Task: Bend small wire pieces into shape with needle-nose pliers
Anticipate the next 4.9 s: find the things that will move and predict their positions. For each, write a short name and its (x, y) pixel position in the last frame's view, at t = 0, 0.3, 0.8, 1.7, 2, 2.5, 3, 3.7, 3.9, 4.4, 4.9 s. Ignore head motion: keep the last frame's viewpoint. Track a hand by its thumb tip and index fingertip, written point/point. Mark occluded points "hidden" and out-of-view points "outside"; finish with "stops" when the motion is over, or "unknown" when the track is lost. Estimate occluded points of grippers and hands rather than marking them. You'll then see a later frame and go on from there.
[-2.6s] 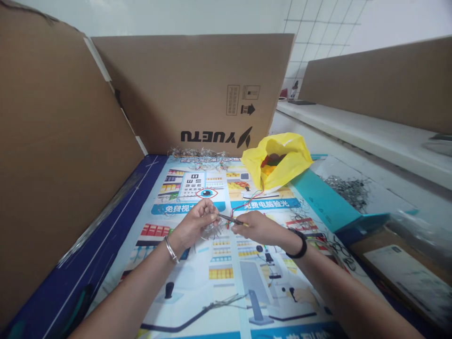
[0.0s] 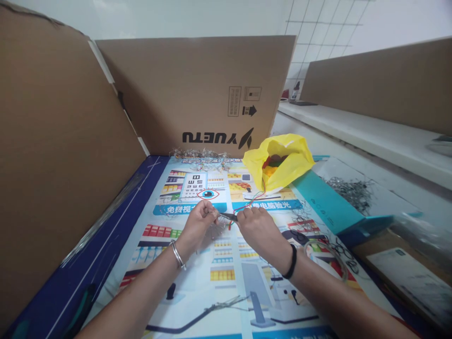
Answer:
left hand: (219, 212)/(213, 212) (219, 213)/(214, 212) (219, 212)/(212, 211) (215, 222)/(209, 215) (216, 223)/(210, 216) (218, 213)/(212, 211) (220, 215)/(214, 213) (221, 215)/(214, 213) (220, 215)/(214, 212) (219, 212)/(212, 212) (219, 211)/(212, 212)

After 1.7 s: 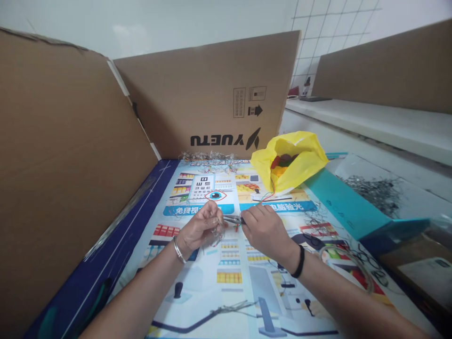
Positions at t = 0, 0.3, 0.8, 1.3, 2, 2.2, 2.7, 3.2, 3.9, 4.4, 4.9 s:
left hand: (220, 222)/(214, 215) (221, 224)/(216, 216) (223, 213)/(217, 212) stops

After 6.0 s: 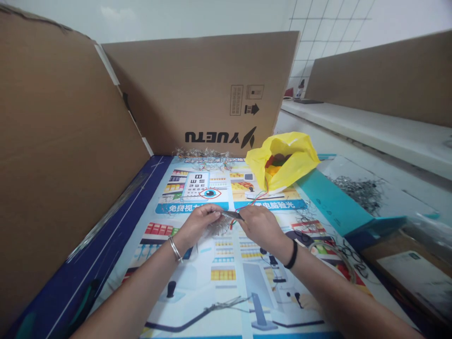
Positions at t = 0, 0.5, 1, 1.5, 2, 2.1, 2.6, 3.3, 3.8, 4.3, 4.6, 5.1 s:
right hand: (238, 218)/(242, 219) (239, 219)/(242, 218) (238, 216)/(244, 215) (242, 216)/(243, 217) (243, 216)/(243, 218) (243, 216)/(242, 217) (243, 218)/(241, 216) (243, 218)/(240, 217) (243, 220)/(241, 219) (241, 215)/(249, 212) (240, 221)/(243, 205) (224, 217)/(228, 217)

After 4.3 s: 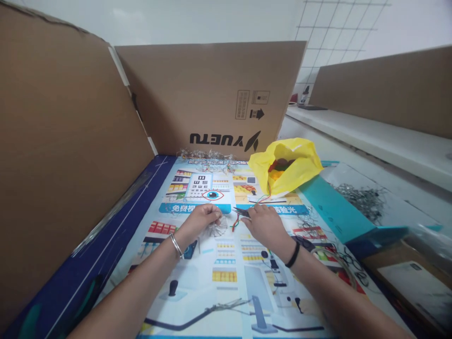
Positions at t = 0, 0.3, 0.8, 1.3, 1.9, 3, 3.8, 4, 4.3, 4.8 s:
left hand: (223, 215)/(221, 218) (224, 216)/(221, 220) (224, 220)/(224, 223) (223, 221)/(224, 225) (225, 220)/(226, 216) (214, 207)/(217, 209) (219, 216)/(221, 221) (221, 221)/(221, 227) (221, 225)/(219, 230) (221, 228)/(219, 232)
right hand: (243, 218)/(251, 216) (242, 224)/(245, 208) (226, 219)/(230, 219) (228, 215)/(229, 222) (230, 214)/(233, 220) (233, 213)/(238, 221) (233, 215)/(236, 221) (233, 216)/(236, 221) (233, 219)/(238, 224) (233, 221)/(237, 226)

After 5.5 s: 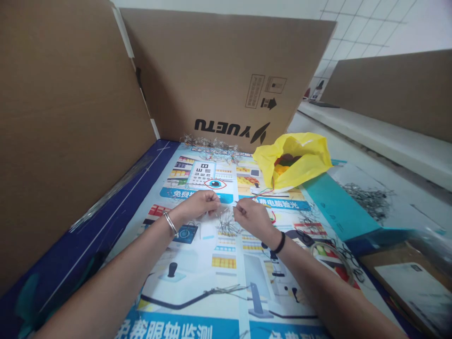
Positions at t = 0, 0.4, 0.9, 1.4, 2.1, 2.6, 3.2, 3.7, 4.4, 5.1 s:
needle-nose pliers: hidden hidden hidden hidden hidden hidden hidden hidden (249, 209) (258, 203)
left hand: (222, 205)/(217, 208) (223, 207)/(223, 208) (223, 207)/(227, 213) (226, 208)/(226, 213) (220, 205)/(223, 210) (221, 206)/(222, 205) (220, 205)/(219, 208) (214, 199)/(215, 201) (205, 198)/(203, 203) (203, 200)/(204, 202)
right hand: (239, 209)/(242, 216) (238, 209)/(238, 213) (236, 211)/(236, 214) (234, 211)/(233, 213) (232, 207)/(228, 210) (234, 206)/(232, 208) (230, 204)/(230, 209) (229, 199)/(226, 196) (258, 219)/(251, 205) (260, 210)/(260, 205)

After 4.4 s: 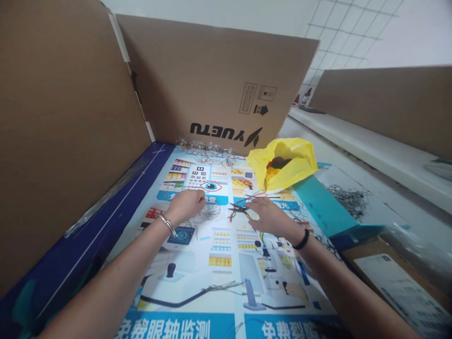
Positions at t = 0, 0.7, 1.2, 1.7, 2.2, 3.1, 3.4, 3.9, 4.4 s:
needle-nose pliers: (243, 210) (252, 205) (247, 225) (207, 231) (215, 232) (216, 239) (215, 239) (221, 240) (218, 259)
left hand: (202, 200)/(200, 205) (199, 203)/(201, 205) (201, 202)/(202, 205) (202, 203)/(203, 206) (201, 204)/(202, 207) (202, 201)/(203, 204) (204, 203)/(203, 206) (204, 205)/(203, 207) (205, 210)/(205, 206)
right hand: (251, 219)/(245, 206) (253, 211)/(254, 206) (246, 230)/(253, 229) (207, 238)/(214, 234) (216, 240)/(222, 237) (219, 248)/(226, 245) (220, 247)/(225, 247) (222, 248)/(230, 246) (220, 269)/(229, 264)

